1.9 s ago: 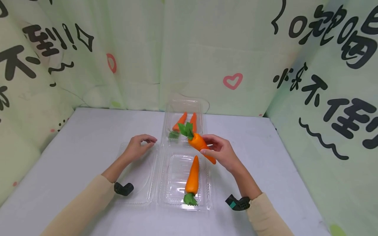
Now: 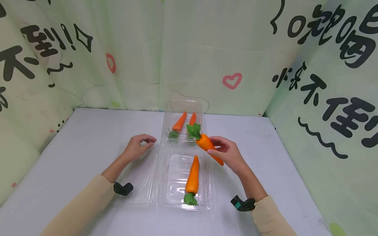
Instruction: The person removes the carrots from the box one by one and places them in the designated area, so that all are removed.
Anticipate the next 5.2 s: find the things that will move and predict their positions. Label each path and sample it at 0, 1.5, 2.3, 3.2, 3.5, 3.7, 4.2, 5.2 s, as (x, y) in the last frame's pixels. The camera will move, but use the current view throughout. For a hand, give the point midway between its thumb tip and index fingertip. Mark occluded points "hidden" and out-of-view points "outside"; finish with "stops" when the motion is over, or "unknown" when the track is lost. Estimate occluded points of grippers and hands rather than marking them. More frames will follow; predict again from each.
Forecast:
orange toy carrot with green leaves: (207, 145) (213, 147) (215, 147) (216, 148) (216, 149) (217, 149) (218, 150) (220, 151)
right hand: (212, 144) (218, 145) (220, 146) (221, 147) (221, 147) (222, 148) (223, 148) (224, 150)

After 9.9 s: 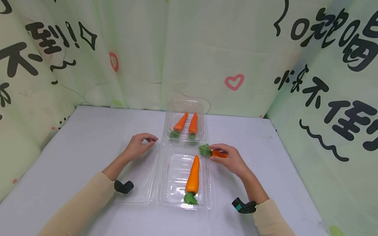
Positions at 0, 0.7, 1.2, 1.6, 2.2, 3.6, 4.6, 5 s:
right hand: (214, 152) (209, 153) (207, 153) (202, 155) (199, 159) (196, 164) (194, 169) (194, 173)

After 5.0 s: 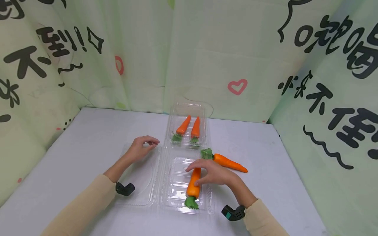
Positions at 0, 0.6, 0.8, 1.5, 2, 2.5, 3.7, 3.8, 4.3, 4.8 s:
orange toy carrot with green leaves: (194, 186) (193, 186) (191, 186) (190, 185) (189, 181) (189, 174) (191, 165) (191, 165) (194, 163) (196, 161)
right hand: (195, 177) (196, 183) (195, 183) (194, 183) (193, 180) (192, 173) (194, 164) (194, 164) (197, 163) (199, 160)

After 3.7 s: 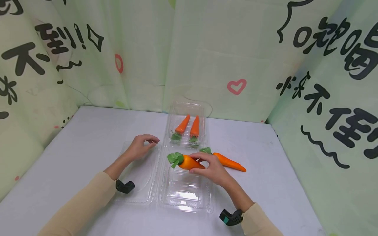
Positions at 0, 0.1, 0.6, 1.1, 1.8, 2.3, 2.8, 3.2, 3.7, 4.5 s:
orange toy carrot with green leaves: (191, 164) (191, 163) (193, 161) (195, 160) (198, 159) (201, 159) (203, 159) (205, 159) (206, 159) (208, 160)
right hand: (193, 163) (193, 163) (196, 161) (198, 159) (201, 158) (203, 158) (206, 158) (208, 158) (209, 159) (211, 159)

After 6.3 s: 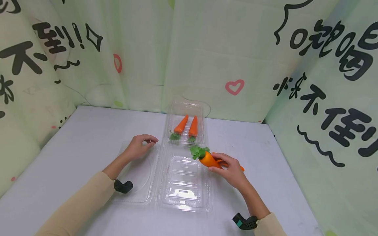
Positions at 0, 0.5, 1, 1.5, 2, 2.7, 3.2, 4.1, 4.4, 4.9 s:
orange toy carrot with green leaves: (210, 161) (212, 162) (213, 163) (217, 164) (221, 167) (224, 168) (226, 170) stops
right hand: (214, 160) (215, 161) (217, 162) (221, 164) (224, 165) (228, 167) (229, 169) stops

